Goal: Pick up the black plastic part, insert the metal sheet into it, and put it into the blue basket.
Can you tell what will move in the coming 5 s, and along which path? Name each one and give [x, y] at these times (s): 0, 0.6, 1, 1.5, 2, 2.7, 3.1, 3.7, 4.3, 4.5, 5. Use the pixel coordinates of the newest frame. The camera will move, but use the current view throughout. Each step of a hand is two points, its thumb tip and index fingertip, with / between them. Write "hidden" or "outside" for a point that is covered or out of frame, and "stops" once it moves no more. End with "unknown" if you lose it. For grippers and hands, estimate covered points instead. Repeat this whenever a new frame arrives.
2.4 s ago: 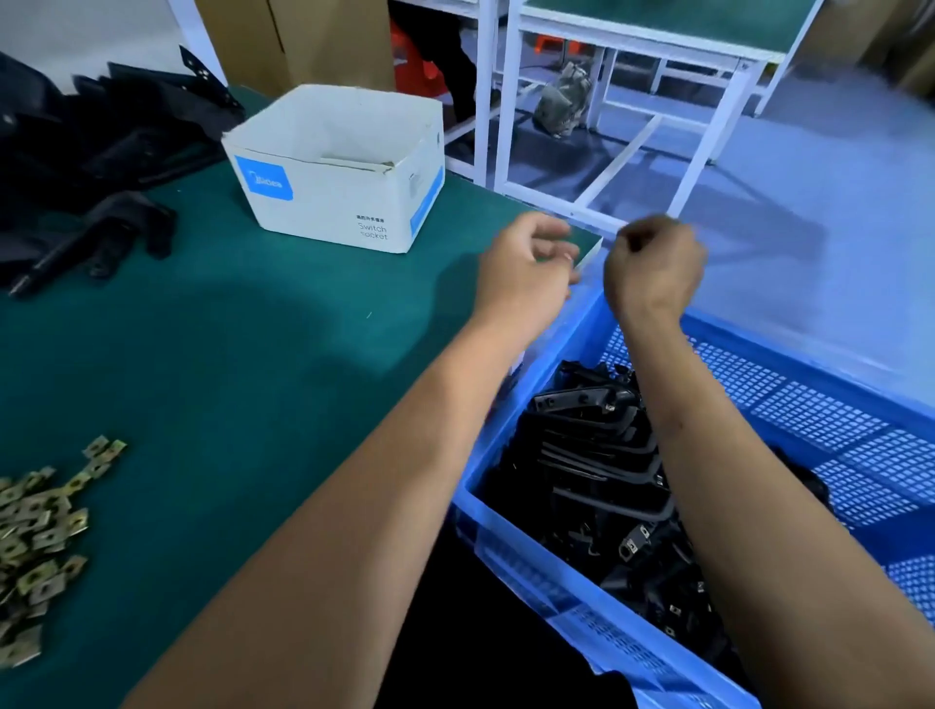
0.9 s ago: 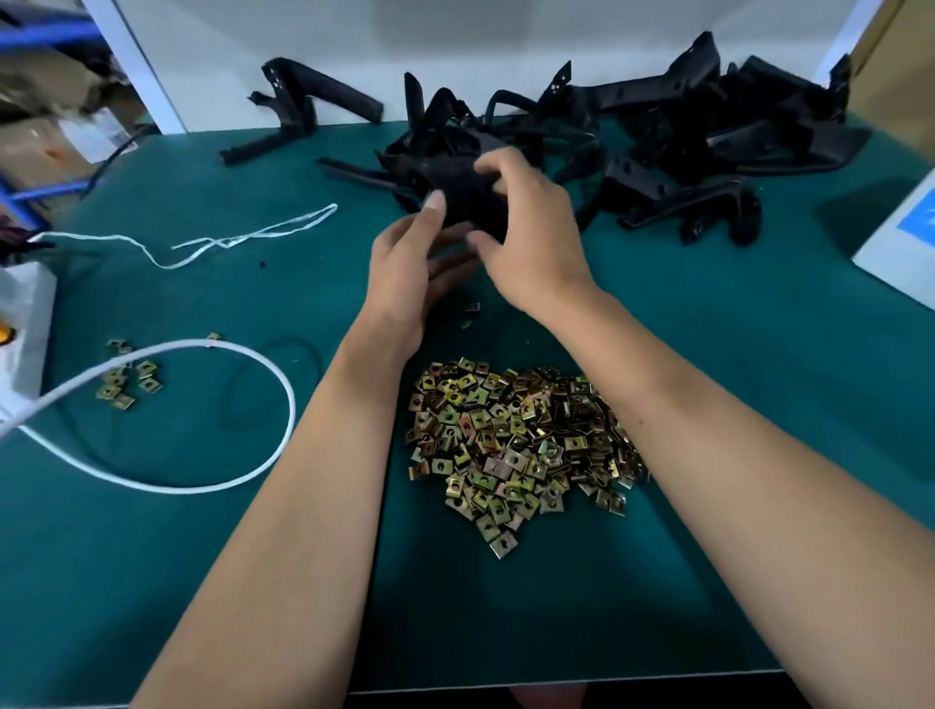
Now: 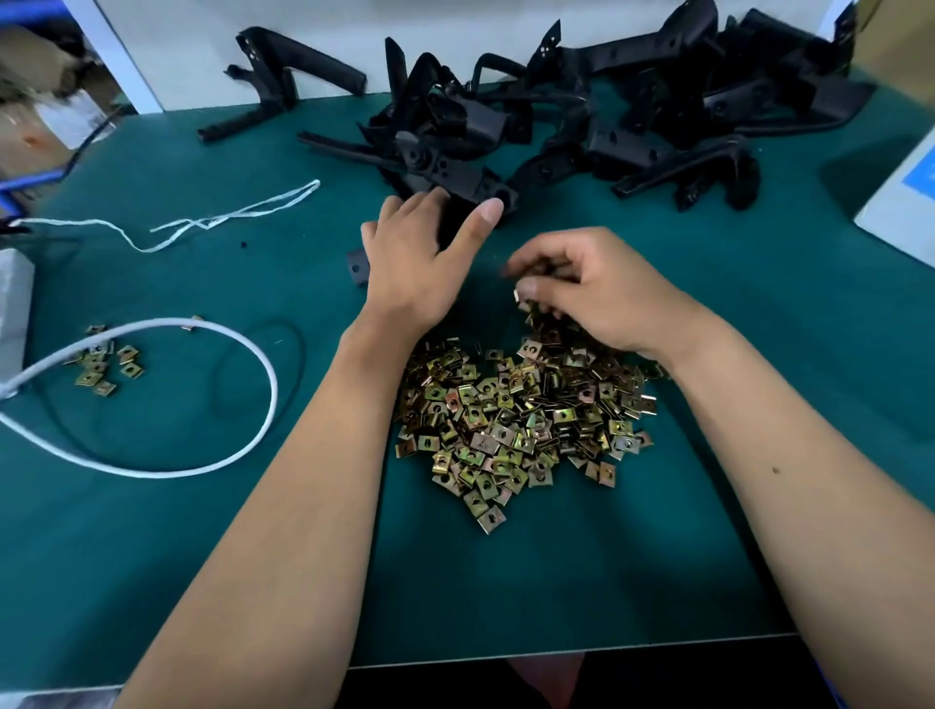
black plastic bracket: [446, 197] [472, 231] [476, 232] [497, 235] [503, 233] [499, 235] [500, 237] [504, 237] [492, 235] [488, 230] [496, 236]
small brass metal clip: [520, 294] [545, 277] [557, 269] [551, 276] [557, 240] [543, 244] [542, 251] [541, 255] [518, 250] [516, 243] [522, 250]
small brass metal clip: hidden hidden hidden hidden hidden hidden hidden [562, 285] [562, 285] [559, 288] [557, 265]
left hand: [488, 203]/[459, 239] [508, 235]/[479, 263] [521, 242]/[491, 261] [542, 290]/[502, 234] [559, 267]/[514, 236] [549, 270]/[505, 254] [549, 275]/[502, 257] [554, 276]/[501, 256] [541, 266]/[497, 254] [535, 257]/[502, 248] [539, 268]/[499, 256]
right hand: [520, 288]/[506, 283] [542, 263]/[537, 260] [555, 243]/[554, 256] [548, 255]/[547, 252] [560, 243]/[552, 233] [551, 252]/[542, 236] [547, 256]/[539, 241] [546, 248]/[549, 217] [576, 235]/[570, 239] [558, 281]/[565, 269] [571, 259]/[572, 264]

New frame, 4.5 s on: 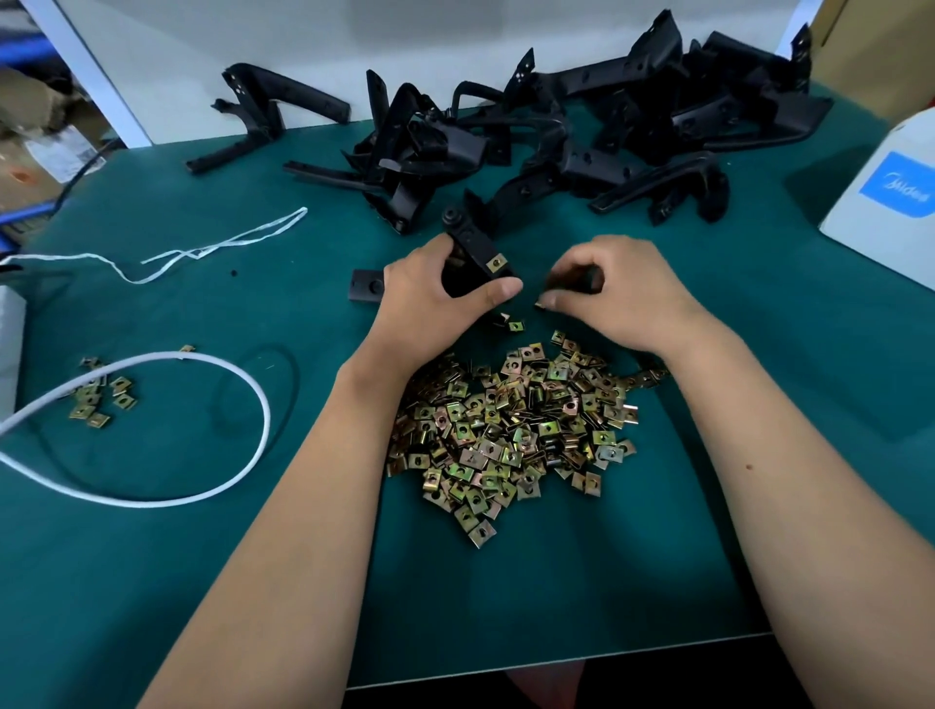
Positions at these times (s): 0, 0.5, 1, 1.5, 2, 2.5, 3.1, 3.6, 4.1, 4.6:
black plastic bracket: [469, 251] [477, 257] [488, 254] [506, 252] [512, 251] [512, 254] [511, 255] [502, 257] [524, 244] outside
small brass metal clip: [497, 263] [503, 270] [519, 280] [534, 291] [538, 291] [542, 293] [543, 289] hidden hidden hidden
small brass metal clip: [541, 304] [537, 282] [533, 259] [530, 243] [536, 242] [533, 246] [526, 246] [512, 246] [541, 227] outside
left hand: [515, 276]/[484, 268] [520, 286]/[481, 276] [520, 274]/[491, 274] [523, 270]/[495, 287] [531, 270]/[496, 283] [533, 274]/[495, 287] [537, 269]/[499, 285] [527, 258]/[496, 278] [545, 240]/[513, 275] outside
right hand: [539, 297]/[546, 286] [551, 276]/[552, 280] [543, 258]/[528, 244] [538, 244]/[537, 232] [543, 246]/[541, 234] [539, 252]/[537, 238] [536, 241]/[533, 230] [535, 237]/[517, 246] [554, 276]/[546, 230] outside

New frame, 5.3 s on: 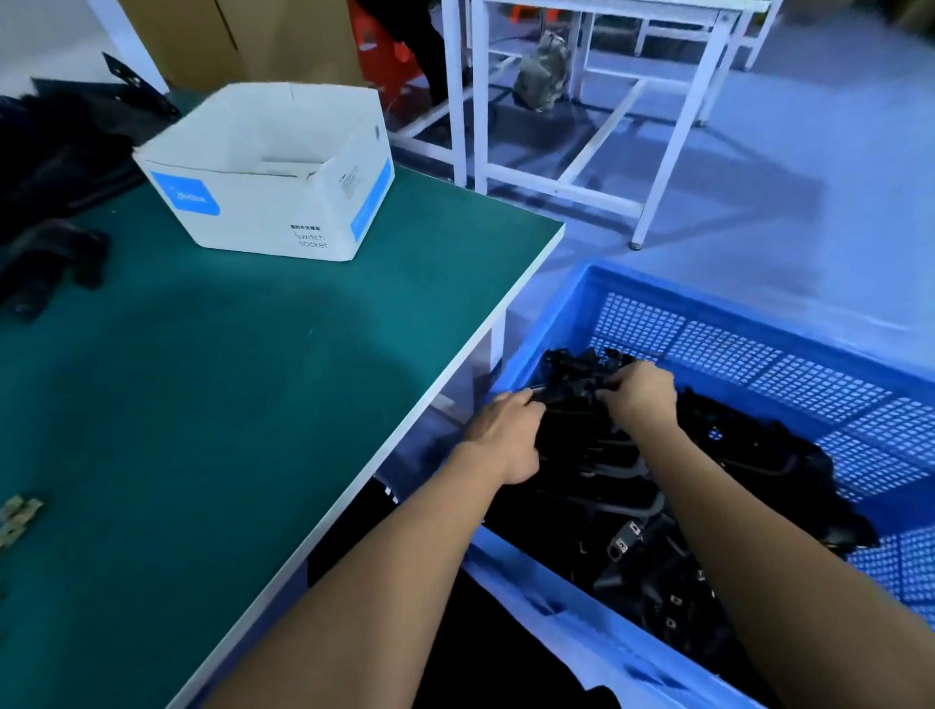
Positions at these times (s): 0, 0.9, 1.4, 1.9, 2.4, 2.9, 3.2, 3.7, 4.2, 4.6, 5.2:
left hand: [530, 443]/[540, 402] [234, 267]/[246, 228] outside outside outside outside outside outside outside outside outside
right hand: [595, 390]/[609, 394] [291, 191]/[288, 192] outside outside outside outside outside outside outside outside outside

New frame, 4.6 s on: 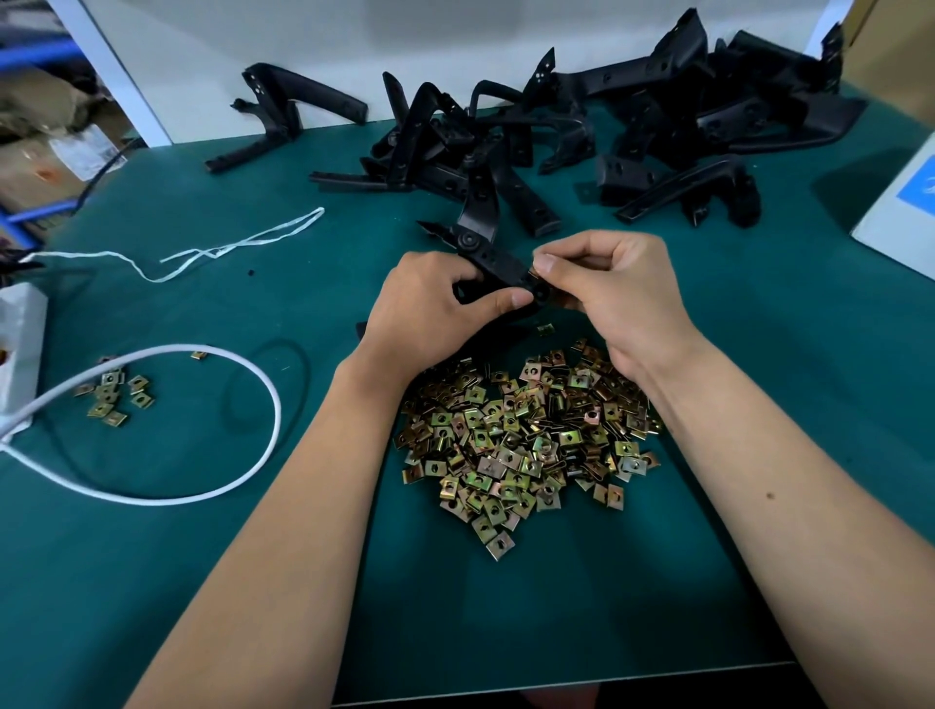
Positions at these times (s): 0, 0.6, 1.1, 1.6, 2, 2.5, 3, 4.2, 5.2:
small brass metal clip: [535, 269] [528, 271] [539, 264] [550, 256] [550, 264] [547, 266] [538, 273] [534, 267] [531, 276]
left hand: [527, 286]/[491, 303] [525, 285]/[472, 315] [534, 293]/[497, 312] [540, 295]/[512, 302] [539, 299]/[516, 309] [536, 296]/[492, 317] [535, 289]/[506, 294] [526, 287]/[486, 302] [515, 265]/[451, 308]
right hand: [534, 264]/[536, 256] [547, 240]/[525, 258] [538, 255]/[538, 267] [560, 264]/[552, 240] [554, 267]/[553, 255] [549, 267]/[548, 256] [546, 259]/[535, 263] [521, 287]/[527, 277] [571, 252]/[556, 235]

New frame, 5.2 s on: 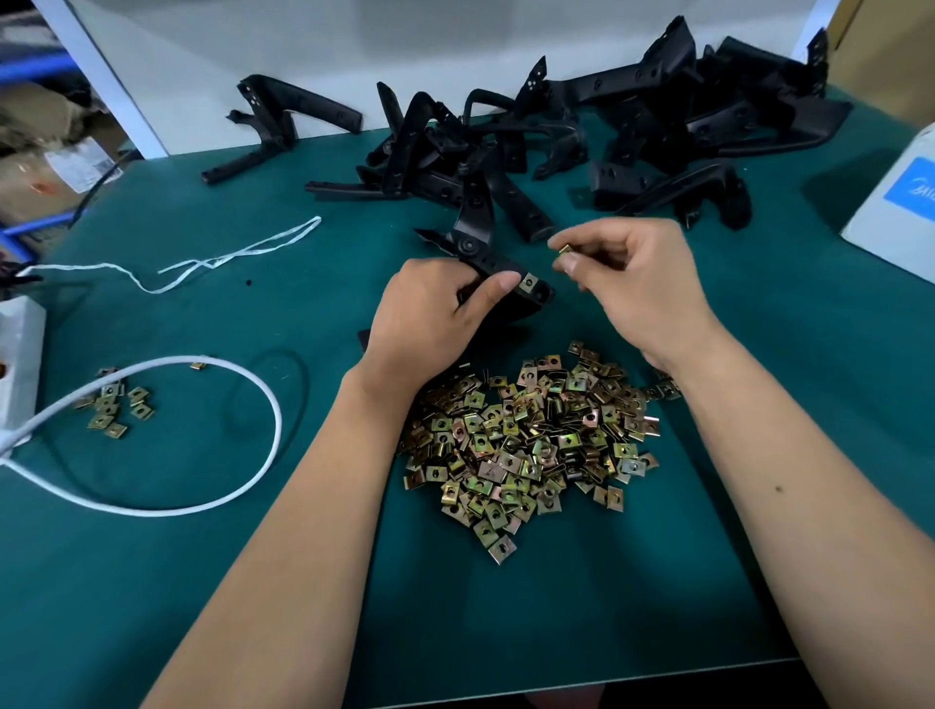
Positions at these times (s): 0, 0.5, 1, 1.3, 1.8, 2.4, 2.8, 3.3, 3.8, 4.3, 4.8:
black plastic bracket: [494, 272] [520, 275] [521, 274] [519, 273] [514, 268] [513, 267] [511, 264] [508, 263] [515, 267] [688, 234] outside
small brass metal clip: [527, 282] [555, 297] [558, 294] hidden hidden hidden hidden hidden [558, 287] [731, 242] hidden
small brass metal clip: [564, 250] [534, 245] [531, 250] [528, 250] [526, 245] [525, 251] [521, 254] [517, 256] [518, 260] [695, 204] hidden
left hand: [512, 271]/[449, 315] [539, 283]/[489, 314] [540, 282]/[496, 314] [541, 281]/[491, 318] [536, 277]/[493, 314] [537, 276]/[485, 317] [535, 275]/[482, 318] [534, 272]/[486, 314] [538, 275]/[487, 318] [709, 214]/[635, 269] outside
right hand: [566, 257]/[551, 241] [538, 252]/[538, 234] [541, 249]/[537, 243] [533, 250]/[532, 241] [536, 244]/[529, 236] [535, 246]/[530, 232] [536, 246]/[525, 237] [532, 244]/[518, 241] [555, 227]/[524, 247] [696, 265]/[698, 203] outside

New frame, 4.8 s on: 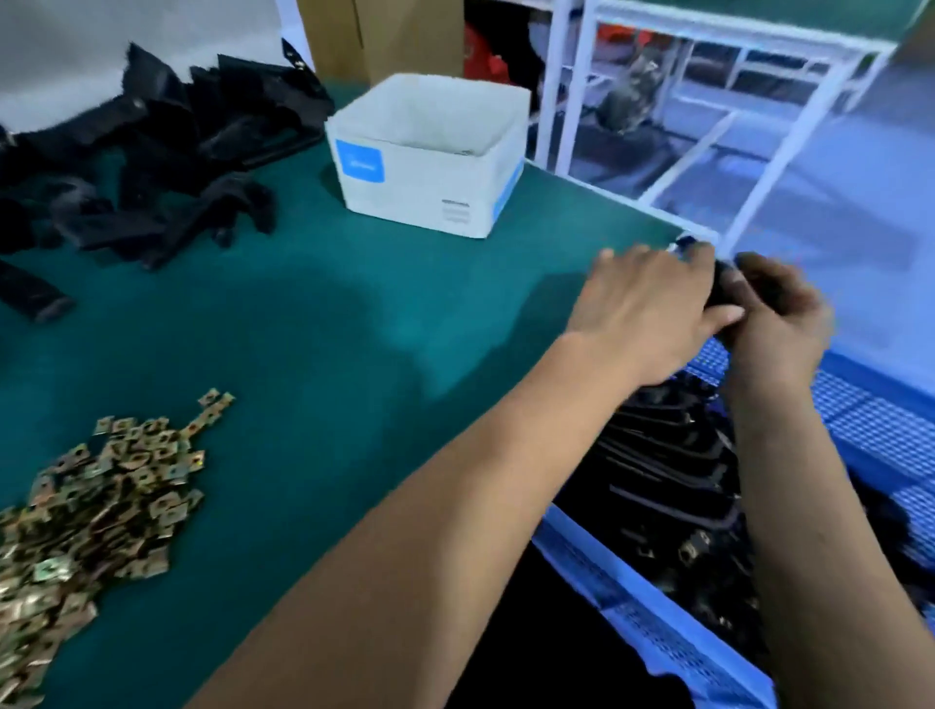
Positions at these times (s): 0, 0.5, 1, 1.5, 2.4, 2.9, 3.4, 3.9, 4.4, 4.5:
black plastic bracket: [719, 281] [657, 398] hidden hidden hidden hidden hidden hidden hidden hidden
left hand: [735, 309]/[687, 273] [645, 437]/[638, 419] [671, 283]/[683, 279] [150, 282]/[161, 266] outside outside outside outside outside outside
right hand: [726, 278]/[738, 268] [681, 410]/[684, 402] [732, 277]/[721, 264] [205, 288]/[179, 276] outside outside outside outside outside outside

